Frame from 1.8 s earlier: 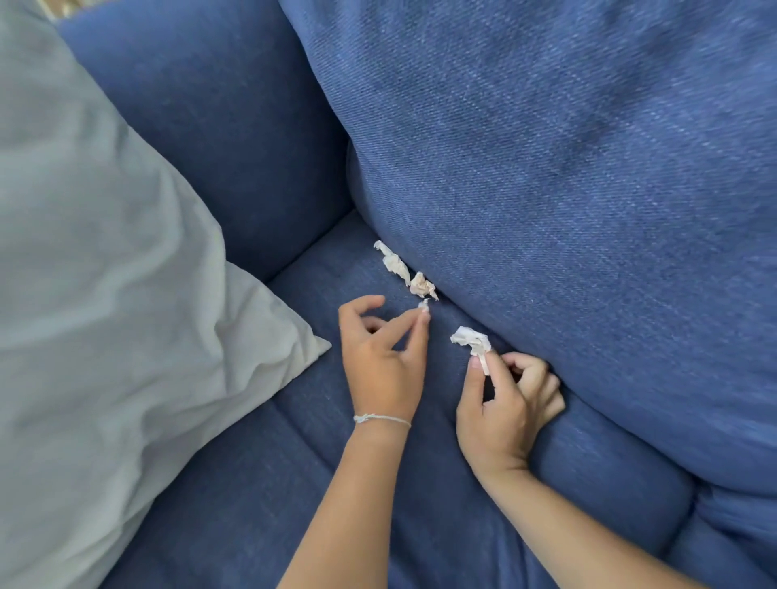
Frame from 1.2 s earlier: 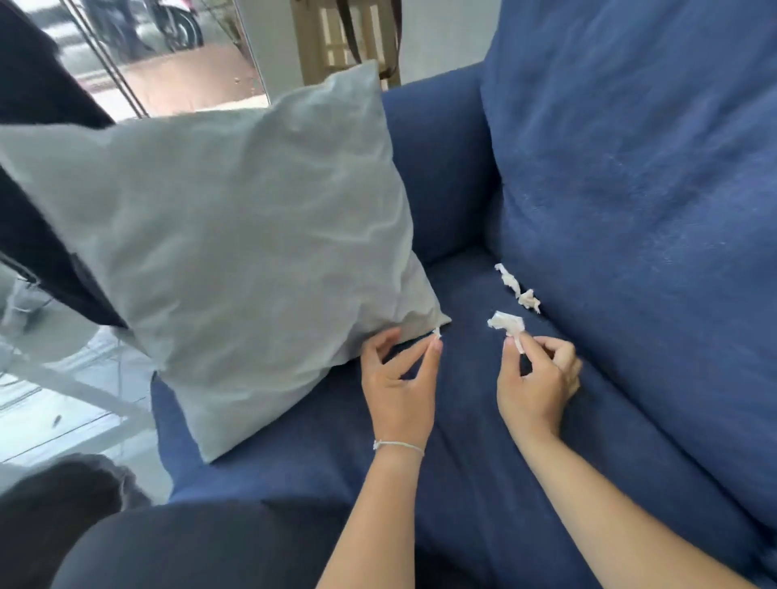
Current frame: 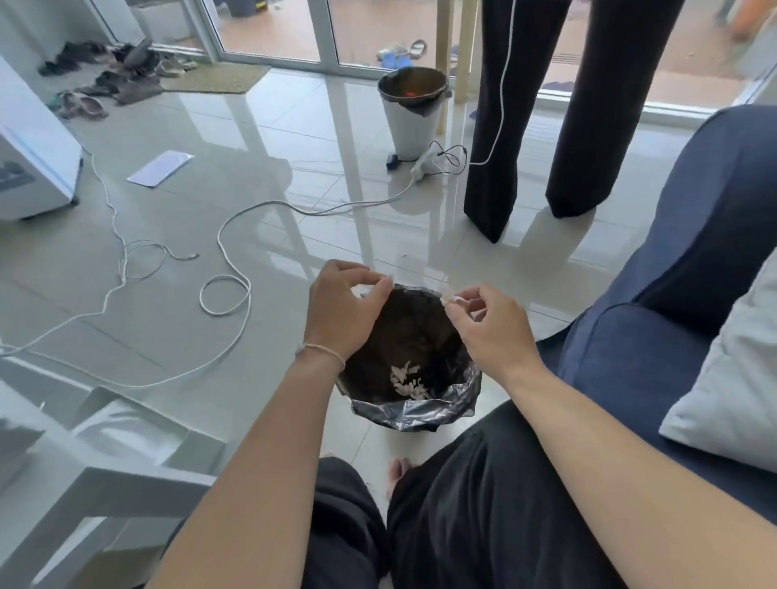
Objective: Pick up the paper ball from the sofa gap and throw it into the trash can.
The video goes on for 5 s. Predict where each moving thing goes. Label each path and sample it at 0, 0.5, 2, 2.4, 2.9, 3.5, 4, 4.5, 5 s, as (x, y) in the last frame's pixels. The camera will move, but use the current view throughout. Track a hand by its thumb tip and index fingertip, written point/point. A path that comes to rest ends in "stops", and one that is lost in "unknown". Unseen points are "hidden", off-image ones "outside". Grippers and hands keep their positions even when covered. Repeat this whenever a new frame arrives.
crumpled white paper piece: (455, 301) (422, 297) (423, 295) hidden hidden hidden hidden hidden hidden
left hand: (389, 278)/(387, 280) (387, 284)/(386, 287) (403, 297)/(398, 291) (403, 297)/(399, 293) (394, 273)/(407, 275) outside outside outside outside
right hand: (451, 300)/(454, 304) (427, 295)/(429, 299) (428, 294)/(429, 302) (431, 293)/(435, 281) (458, 279)/(455, 272) outside outside outside outside

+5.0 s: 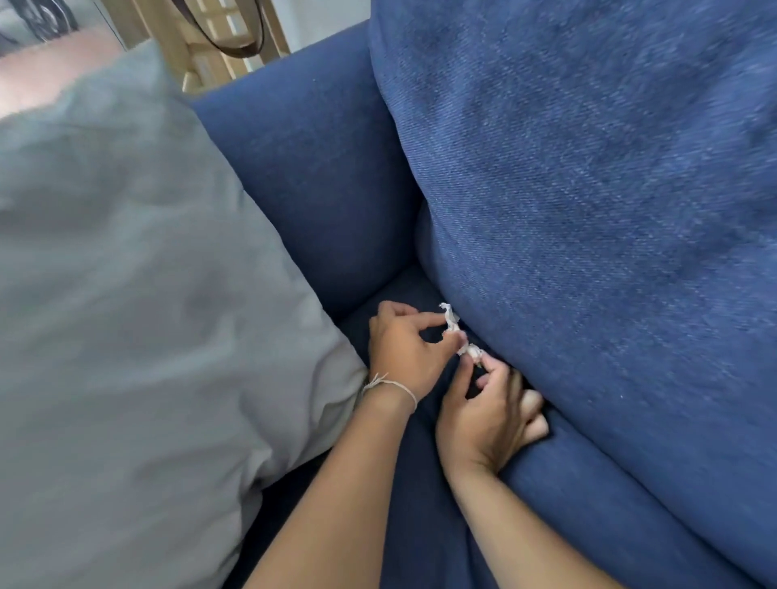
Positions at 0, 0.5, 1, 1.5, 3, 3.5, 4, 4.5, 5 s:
long twisted white paper wad: (450, 319) (443, 335) (220, 478) outside outside outside stops
small white paper ball: (472, 352) (476, 354) (339, 379) outside outside outside outside outside hidden
left hand: (462, 330)/(451, 316) (434, 330)/(438, 339) outside outside outside outside outside outside outside
right hand: (470, 360)/(476, 363) (474, 358)/(479, 361) (336, 385)/(345, 378) outside outside outside outside outside outside

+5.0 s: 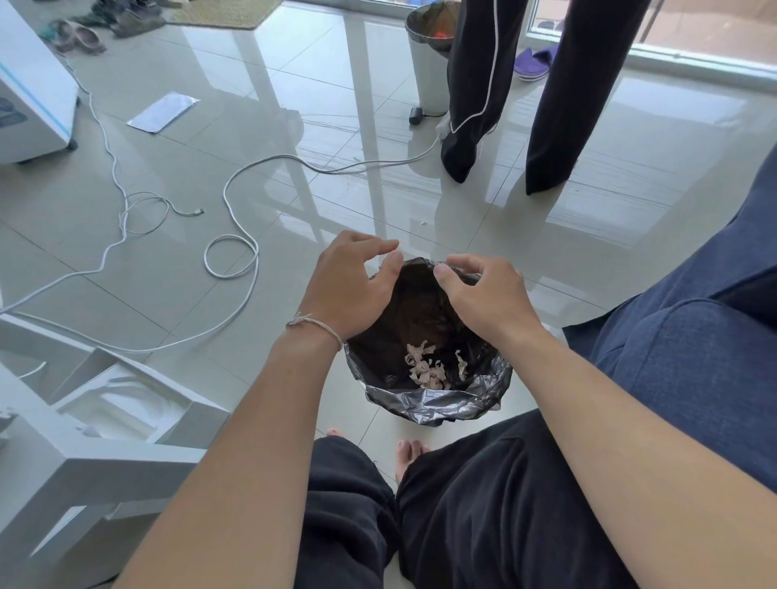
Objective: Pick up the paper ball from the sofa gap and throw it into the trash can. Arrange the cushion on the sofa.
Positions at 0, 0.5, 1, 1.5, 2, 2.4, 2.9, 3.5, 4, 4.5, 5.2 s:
left hand: (394, 250)/(398, 240) (380, 237)/(386, 224) (474, 265)/(439, 207) outside outside outside outside unknown
right hand: (440, 261)/(442, 260) (444, 251)/(445, 254) (737, 216)/(704, 209) outside outside outside unknown

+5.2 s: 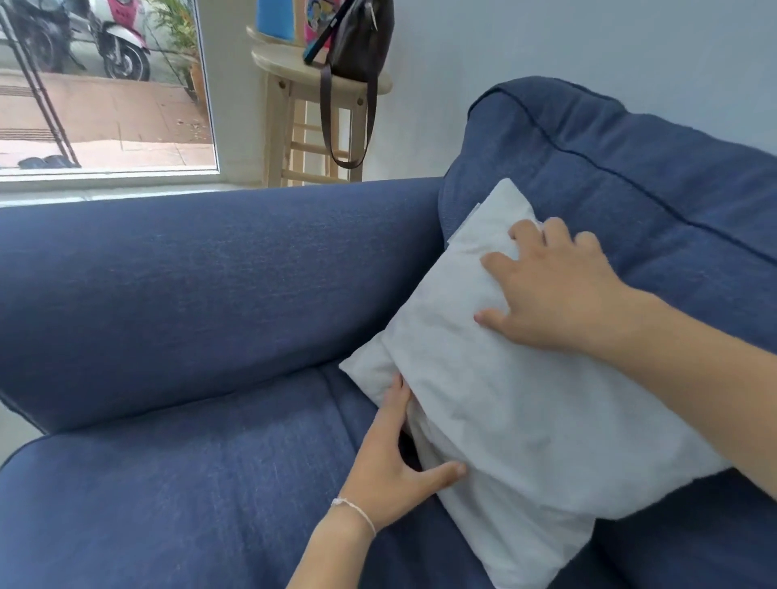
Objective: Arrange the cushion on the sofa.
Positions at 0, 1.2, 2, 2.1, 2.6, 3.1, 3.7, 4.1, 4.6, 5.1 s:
light grey square cushion: (516, 383) (537, 380) (536, 380) (537, 377) (551, 392) (520, 376) (532, 379) (527, 384) (584, 405) (576, 398)
left hand: (470, 461)/(413, 368) (470, 502)/(411, 393) (453, 482)/(429, 350) (465, 476)/(446, 347) (362, 456)/(343, 390) (275, 444)/(252, 389) (310, 455)/(297, 407) (496, 514)/(414, 403) (539, 536)/(504, 422) (514, 524)/(473, 417)
right hand: (473, 310)/(492, 263) (521, 382)/(523, 316) (549, 485)/(580, 338) (538, 464)/(570, 329) (527, 439)/(548, 324) (374, 400)/(374, 348) (432, 440)/(421, 386) (501, 316)/(536, 242) (533, 314)/(573, 253) (516, 394)/(506, 336)

